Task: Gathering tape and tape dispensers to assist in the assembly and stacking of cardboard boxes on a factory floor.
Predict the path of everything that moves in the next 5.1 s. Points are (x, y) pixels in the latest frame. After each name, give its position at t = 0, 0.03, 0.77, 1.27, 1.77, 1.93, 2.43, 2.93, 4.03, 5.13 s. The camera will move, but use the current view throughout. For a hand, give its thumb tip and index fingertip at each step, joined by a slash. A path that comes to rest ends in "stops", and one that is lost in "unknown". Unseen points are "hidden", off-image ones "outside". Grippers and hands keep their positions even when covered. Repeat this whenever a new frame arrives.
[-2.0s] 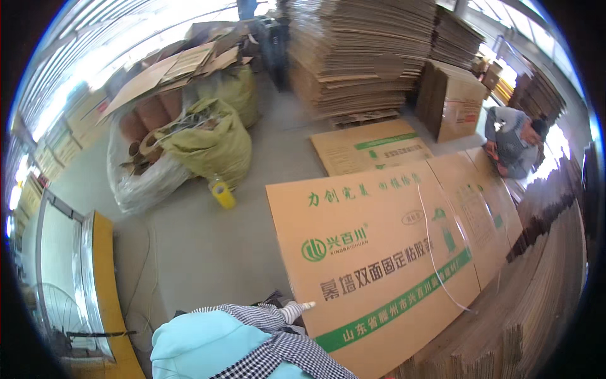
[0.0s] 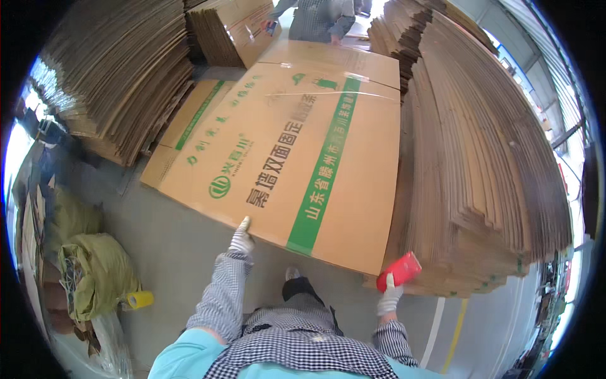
red tape dispenser: (400, 271) (396, 273) (345, 304) (331, 331) (327, 321) (319, 293) (285, 210) (281, 152) (331, 166) (286, 185)
flattened printed cardboard boxes: (298, 156) (299, 156) (240, 115) (299, 131) (265, 160) (269, 165) stops
left hand: (247, 220)/(256, 221) (251, 219)/(259, 219) (199, 170)/(198, 160) (226, 207)/(227, 183) (236, 239)/(236, 233) (251, 229)/(250, 234) (266, 182)/(285, 192) (234, 136)/(235, 138) (204, 134)/(207, 137) (226, 151)/(223, 153)
right hand: (390, 274)/(393, 271) (387, 278)/(391, 275) (338, 306)/(343, 303) (324, 330)/(328, 327) (323, 323)/(326, 320) (318, 295)/(318, 292) (284, 219)/(288, 209) (277, 149)/(286, 154) (329, 170)/(338, 167) (282, 180)/(294, 186)

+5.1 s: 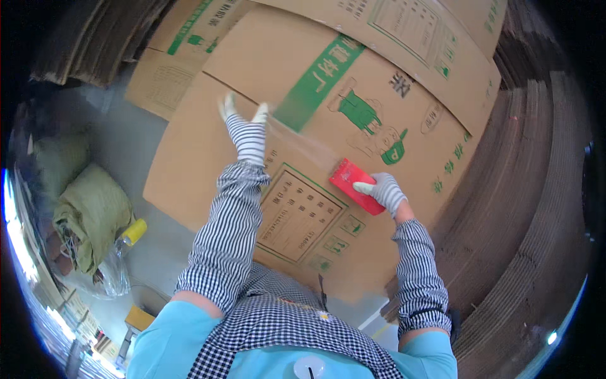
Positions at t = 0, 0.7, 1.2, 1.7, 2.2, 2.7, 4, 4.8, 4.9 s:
red tape dispenser: (357, 186) (387, 194) (372, 301) (324, 333) (333, 328) (334, 300) (426, 333) (416, 338) (411, 345)
flattened printed cardboard boxes: (322, 152) (322, 152) (399, 52) (441, 252) (325, 263) outside (467, 376) stops
left hand: (271, 106)/(264, 99) (194, 84)/(203, 83) (347, 57)/(352, 59) (253, 228)/(261, 219) (260, 252)/(275, 244) (248, 273)/(252, 258) (325, 335)/(325, 331) (339, 360)/(336, 345) (330, 353)/(326, 338)
right hand: (355, 184)/(365, 184) (390, 202)/(395, 198) (369, 301)/(377, 304) (325, 329)/(327, 335) (335, 330)/(335, 331) (343, 295)/(345, 294) (428, 334)/(427, 332) (418, 341)/(416, 335) (413, 349)/(410, 341)

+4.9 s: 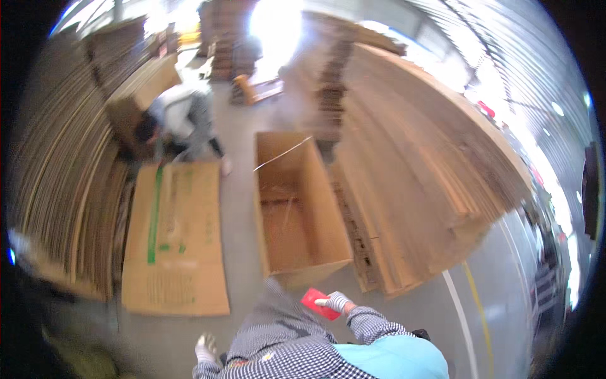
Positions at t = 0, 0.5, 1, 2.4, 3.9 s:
red tape dispenser: (320, 303) (414, 312) (458, 329) (521, 234) (428, 302)
flattened printed cardboard boxes: hidden (517, 133) (525, 150) (462, 145) (306, 223)
left hand: (202, 336)/(206, 334) (402, 209)/(403, 198) (541, 197)/(539, 184) (349, 158)/(343, 150) (293, 306)/(299, 312)
right hand: (317, 302)/(325, 302) (417, 316)/(408, 312) (460, 329)/(455, 326) (538, 235)/(530, 223) (432, 302)/(426, 301)

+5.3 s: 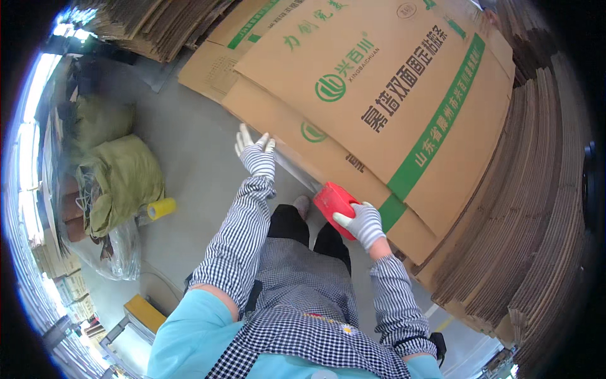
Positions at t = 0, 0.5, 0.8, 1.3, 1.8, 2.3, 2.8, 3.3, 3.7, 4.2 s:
red tape dispenser: (338, 208) (397, 251) (392, 225) (405, 269) (425, 286) (424, 285) (382, 279) (336, 233) (351, 250) (396, 263)
flattened printed cardboard boxes: (383, 104) (373, 112) (367, 105) (385, 112) (385, 112) (377, 104) (380, 130) (380, 130) (369, 141) (357, 133)
left hand: (274, 140)/(260, 132) (268, 135)/(264, 138) (274, 132)/(273, 135) (311, 149)/(288, 140) (402, 261)/(400, 256) (346, 130)/(331, 132) (327, 234)/(351, 244) (262, 164)/(258, 158) (260, 149)/(259, 151) (244, 150)/(249, 151)
right hand: (337, 217)/(352, 213) (391, 253)/(400, 253) (394, 241)/(401, 239) (401, 276)/(416, 276) (424, 292)/(425, 287) (429, 298)/(423, 285) (377, 303)/(380, 283) (336, 243)/(345, 234) (350, 263)/(358, 253) (391, 273)/(406, 269)

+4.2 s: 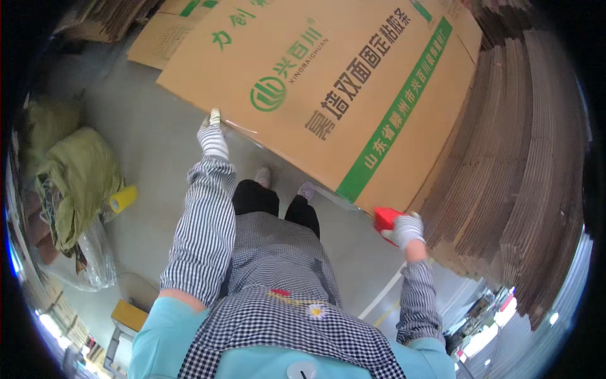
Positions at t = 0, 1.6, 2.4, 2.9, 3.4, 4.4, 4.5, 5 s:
red tape dispenser: (388, 224) (385, 209) (419, 263) (381, 286) (386, 299) (344, 260) (342, 265) (346, 282)
flattened printed cardboard boxes: (336, 90) (362, 60) (421, 60) (353, 168) (318, 188) (293, 159) (298, 155) (332, 124)
left hand: (213, 109)/(219, 112) (250, 182)/(250, 180) (326, 115)/(332, 105) (236, 288)/(245, 275) (242, 309)/(255, 292) (242, 293)/(236, 277) (234, 287)/(227, 271) (249, 227)/(254, 218)
right hand: (385, 235)/(398, 229) (372, 230)/(377, 218) (411, 267)/(412, 259) (378, 284)/(379, 280) (370, 299)/(377, 297) (329, 260)/(330, 254) (329, 261)/(329, 255) (342, 279)/(344, 275)

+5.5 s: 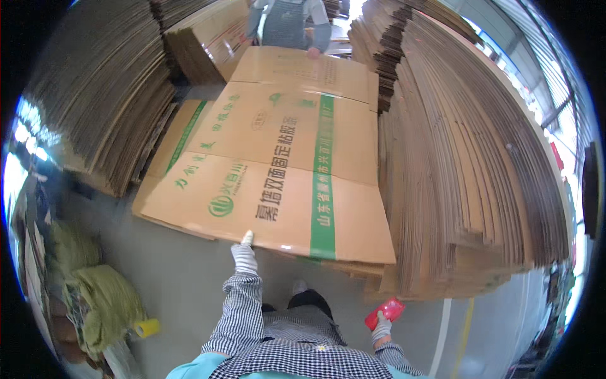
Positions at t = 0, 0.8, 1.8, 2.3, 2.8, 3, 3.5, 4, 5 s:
red tape dispenser: (384, 314) (365, 326) (378, 268) (336, 216) (313, 178) (315, 180) (357, 187) (330, 207) (321, 194)
flattened printed cardboard boxes: (279, 156) (306, 144) (295, 189) stops
left hand: (248, 231)/(246, 231) (227, 256)/(222, 227) (354, 266)/(354, 261) (321, 195)/(330, 199) (242, 162)/(234, 157) (242, 157)/(243, 159) (246, 166)/(252, 169) (303, 192)/(322, 198) (256, 169)/(262, 173)
right hand: (378, 310)/(381, 311) (364, 326)/(367, 325) (388, 274)/(375, 276) (341, 220)/(340, 217) (309, 175)/(321, 177) (314, 177)/(325, 180) (357, 187)/(362, 183) (335, 205)/(333, 205) (323, 192)/(332, 195)

